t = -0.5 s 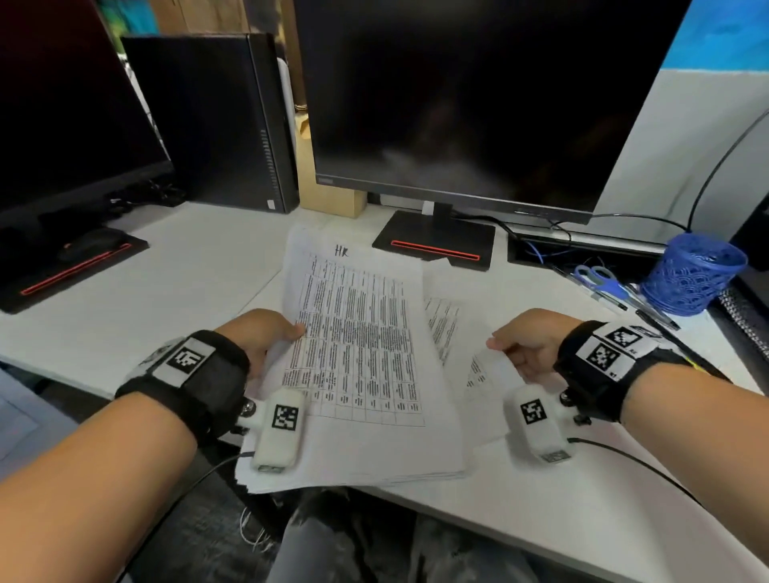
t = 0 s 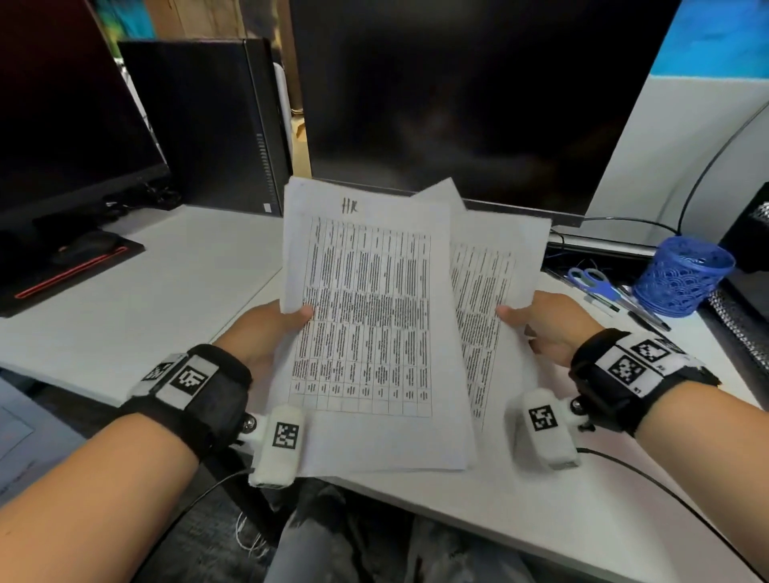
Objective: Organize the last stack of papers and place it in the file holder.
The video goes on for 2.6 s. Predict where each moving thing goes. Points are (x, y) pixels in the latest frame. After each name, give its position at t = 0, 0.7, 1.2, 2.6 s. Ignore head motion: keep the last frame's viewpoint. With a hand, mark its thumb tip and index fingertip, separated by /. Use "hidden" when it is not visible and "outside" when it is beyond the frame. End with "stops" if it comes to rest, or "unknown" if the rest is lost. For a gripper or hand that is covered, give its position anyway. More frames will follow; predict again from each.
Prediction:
stack of printed papers marked HR: (384, 325) (412, 224) (456, 193) (485, 217)
left hand: (317, 305)/(316, 308) (336, 243)/(332, 223) (365, 237)/(359, 198) (394, 242)/(376, 220)
right hand: (494, 308)/(496, 305) (562, 217)/(522, 229) (558, 223)/(552, 195) (577, 235)/(578, 215)

